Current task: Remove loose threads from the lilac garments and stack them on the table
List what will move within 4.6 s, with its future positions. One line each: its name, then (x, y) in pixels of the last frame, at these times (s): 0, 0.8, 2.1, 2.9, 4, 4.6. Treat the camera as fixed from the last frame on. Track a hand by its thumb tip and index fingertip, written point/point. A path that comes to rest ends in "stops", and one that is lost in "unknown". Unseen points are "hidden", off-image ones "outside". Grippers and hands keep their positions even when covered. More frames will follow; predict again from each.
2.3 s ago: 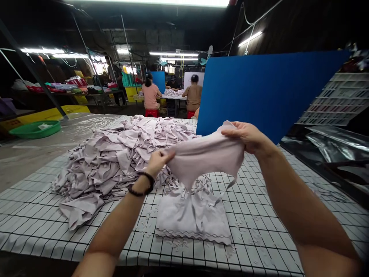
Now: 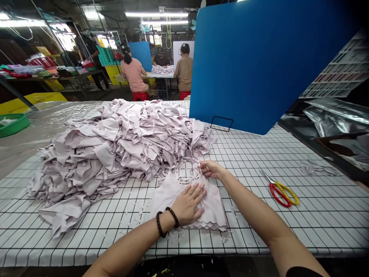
left hand: (205, 211)/(208, 191) (190, 178)/(203, 186) (200, 191)/(196, 184) (202, 192)/(199, 192) (196, 193)/(192, 187) (173, 184)/(178, 181)
right hand: (199, 167)/(201, 164) (202, 175)/(196, 177) (220, 159)/(222, 158) (203, 188)/(204, 189) (195, 170)/(192, 170) (176, 150)/(174, 150)

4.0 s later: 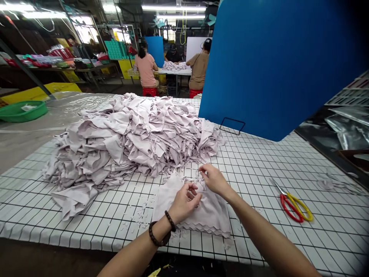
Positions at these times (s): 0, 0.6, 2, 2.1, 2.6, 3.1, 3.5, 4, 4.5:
lilac scalloped camisole top: (194, 208) (184, 209) (179, 215) (180, 215) (182, 212) (186, 211) (187, 210) (186, 212) (181, 209)
left hand: (201, 194)/(197, 188) (178, 183)/(183, 181) (178, 181)/(180, 183) (178, 182)/(181, 186) (177, 192)/(175, 190) (181, 193)/(178, 191) (181, 193)/(178, 192) (179, 195)/(178, 188) (179, 196)/(181, 186)
right hand: (202, 172)/(198, 171) (183, 149)/(181, 148) (181, 175)/(171, 167) (181, 181)/(171, 174) (177, 184)/(180, 185) (183, 189)/(183, 190) (181, 189)/(182, 190) (185, 174)/(181, 172) (184, 170)/(175, 167)

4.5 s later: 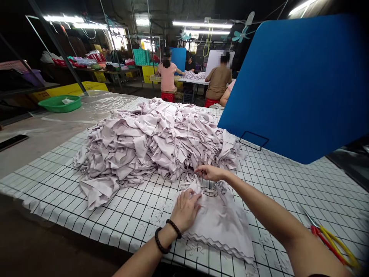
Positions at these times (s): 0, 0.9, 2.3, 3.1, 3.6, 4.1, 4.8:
lilac scalloped camisole top: (216, 222) (208, 221) (209, 226) stops
lilac scalloped camisole top: hidden (192, 125) (209, 156) (234, 203) (231, 198) (219, 202) (215, 199)
left hand: (199, 206)/(202, 195) (196, 192)/(197, 187) (192, 168)/(191, 163) (236, 256)/(247, 247) (226, 178)/(221, 164) (215, 174)/(212, 175) (199, 177)/(206, 173)
right hand: (205, 179)/(195, 175) (192, 122)/(193, 125) (232, 138)/(230, 134) (252, 173)/(248, 170) (248, 172)/(244, 170) (226, 202)/(223, 198) (213, 220)/(208, 221)

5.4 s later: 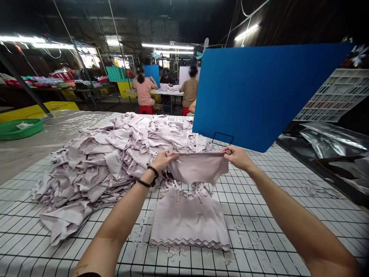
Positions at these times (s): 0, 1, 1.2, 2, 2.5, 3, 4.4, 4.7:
lilac scalloped camisole top: (197, 167) (189, 215) (188, 216) (189, 216) (191, 218) (186, 216) (191, 218) (190, 219)
left hand: (179, 155)/(175, 157) (149, 229)/(155, 230) (149, 232)/(154, 232) (163, 216)/(163, 199) (168, 219)/(167, 202) (208, 220)/(214, 217) (199, 188)/(207, 192) (205, 194)/(208, 196)
right hand: (225, 155)/(222, 155) (228, 240)/(217, 235) (226, 241)/(219, 241) (219, 209)/(223, 213) (221, 221)/(223, 220) (201, 202)/(209, 206) (206, 183)/(198, 178) (210, 185)/(201, 182)

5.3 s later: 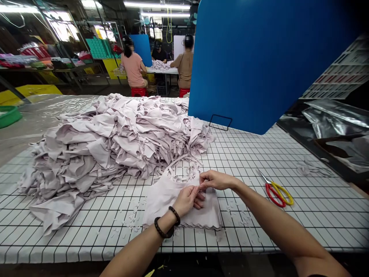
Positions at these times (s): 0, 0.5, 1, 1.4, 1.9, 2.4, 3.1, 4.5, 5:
left hand: (200, 186)/(203, 192) (200, 194)/(198, 190) (196, 194)/(195, 192) (196, 193)/(196, 193) (197, 193)/(195, 194) (198, 192)/(195, 195) (197, 194)/(196, 194) (197, 196)/(195, 198) (196, 191)/(194, 188)
right hand: (201, 188)/(203, 188) (205, 189)/(202, 188) (199, 189)/(199, 192) (201, 188)/(200, 192) (200, 188)/(196, 192) (200, 190)/(197, 190) (198, 190)/(199, 189) (198, 191)/(197, 192) (204, 179)/(200, 177)

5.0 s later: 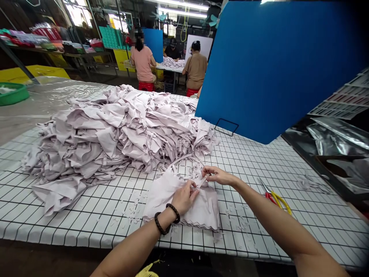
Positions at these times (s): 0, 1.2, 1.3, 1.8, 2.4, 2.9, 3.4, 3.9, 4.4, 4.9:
left hand: (198, 191)/(196, 187) (172, 170)/(176, 170) (169, 170)/(173, 169) (166, 165)/(172, 165) (174, 191)/(171, 186) (174, 190)/(172, 188) (175, 190)/(171, 189) (174, 190)/(170, 190) (174, 189)/(170, 190) (171, 187)/(172, 182)
right hand: (208, 180)/(204, 177) (179, 182)/(177, 183) (178, 189)/(177, 188) (177, 192)/(177, 191) (174, 184)/(179, 182) (173, 184)/(177, 180) (170, 185)/(174, 182) (171, 184)/(175, 182) (174, 186)/(175, 185) (182, 146)/(183, 143)

